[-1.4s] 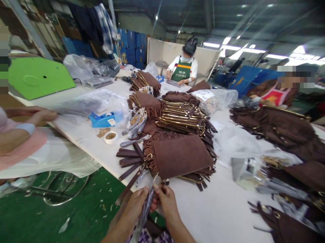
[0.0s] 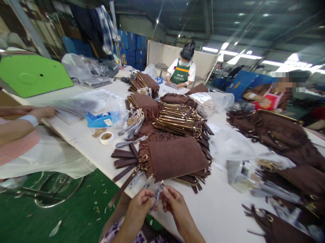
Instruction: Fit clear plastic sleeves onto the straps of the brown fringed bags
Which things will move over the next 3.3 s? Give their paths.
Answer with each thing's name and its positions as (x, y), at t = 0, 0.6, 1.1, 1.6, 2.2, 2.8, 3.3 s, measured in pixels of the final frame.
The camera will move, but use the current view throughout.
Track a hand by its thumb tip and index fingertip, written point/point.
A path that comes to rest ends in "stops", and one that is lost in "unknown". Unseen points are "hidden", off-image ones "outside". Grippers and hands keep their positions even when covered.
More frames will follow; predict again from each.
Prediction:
left hand: (157, 196)/(155, 197) (155, 202)/(151, 207) (153, 205)/(149, 212) (156, 192)/(157, 198) (161, 186)/(161, 190) (159, 187)/(157, 193) (161, 187)/(160, 191)
right hand: (164, 189)/(161, 197) (164, 179)/(165, 189) (164, 179)/(164, 187) (164, 179)/(165, 188) (167, 183)/(163, 189) (166, 183)/(163, 189) (164, 177)/(167, 186)

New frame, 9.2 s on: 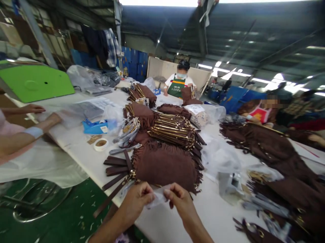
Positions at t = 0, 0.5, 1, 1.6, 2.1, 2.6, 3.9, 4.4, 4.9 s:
clear plastic sleeve: (158, 196) (130, 219) (114, 222) (109, 214) (112, 212) (113, 209) (125, 206) (127, 200) (135, 191)
left hand: (155, 195)/(152, 199) (126, 218)/(123, 226) (117, 217)/(117, 221) (112, 209)/(111, 216) (113, 209)/(111, 215) (115, 205)/(115, 212) (131, 196)/(132, 202) (131, 191)/(133, 194) (136, 184)/(139, 184)
right hand: (165, 191)/(168, 197) (140, 207)/(144, 217) (123, 213)/(126, 218) (127, 188)/(129, 194) (127, 184)/(130, 188) (128, 184)/(131, 188) (130, 186)/(132, 191) (138, 178)/(136, 184) (140, 179)/(138, 187)

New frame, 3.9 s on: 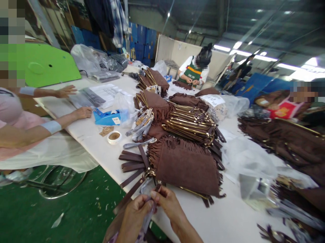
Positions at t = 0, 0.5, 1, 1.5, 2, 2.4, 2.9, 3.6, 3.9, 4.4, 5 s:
clear plastic sleeve: (148, 212) (149, 205) (156, 194) (157, 195) (159, 194) (161, 195) (159, 195) (158, 199) (156, 199) (153, 198) (156, 196)
left hand: (154, 201)/(153, 204) (152, 195)/(153, 196) (157, 187)/(159, 185) (159, 184)/(158, 183) (160, 183)/(158, 184) (163, 185)/(162, 187) (159, 185)/(159, 185) (163, 186)/(161, 188) (164, 184)/(162, 191) (161, 185)/(158, 189) (163, 186)/(159, 190)
right hand: (153, 191)/(153, 194) (160, 182)/(156, 186) (163, 182)/(159, 190) (164, 188)/(162, 187) (164, 191)/(161, 189) (166, 189)/(163, 194) (166, 186)/(163, 192) (163, 190)/(162, 196) (168, 193)/(164, 187) (164, 188)/(158, 191) (161, 186)/(163, 186)

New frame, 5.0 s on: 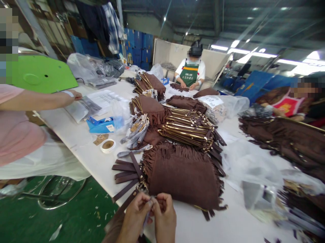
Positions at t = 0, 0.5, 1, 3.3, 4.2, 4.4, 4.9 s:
clear plastic sleeve: (148, 212) (152, 207) (153, 205) (148, 216) (150, 212) (148, 215) (150, 217)
left hand: (155, 201)/(151, 205) (153, 201)/(152, 204) (150, 206)/(155, 207) (156, 201)/(153, 207) (152, 206)/(150, 210) (151, 207)/(150, 211) (153, 203)/(151, 211)

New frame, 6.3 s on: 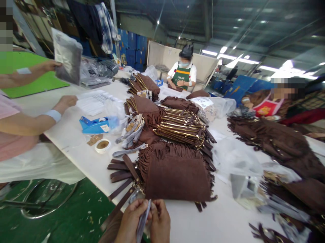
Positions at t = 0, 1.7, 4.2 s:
clear plastic sleeve: (144, 217) (142, 226) (143, 231)
left hand: (149, 200)/(148, 206) (152, 211)/(149, 212) (144, 221)/(144, 212)
right hand: (153, 203)/(150, 209) (154, 209)/(152, 210) (160, 204)/(153, 215)

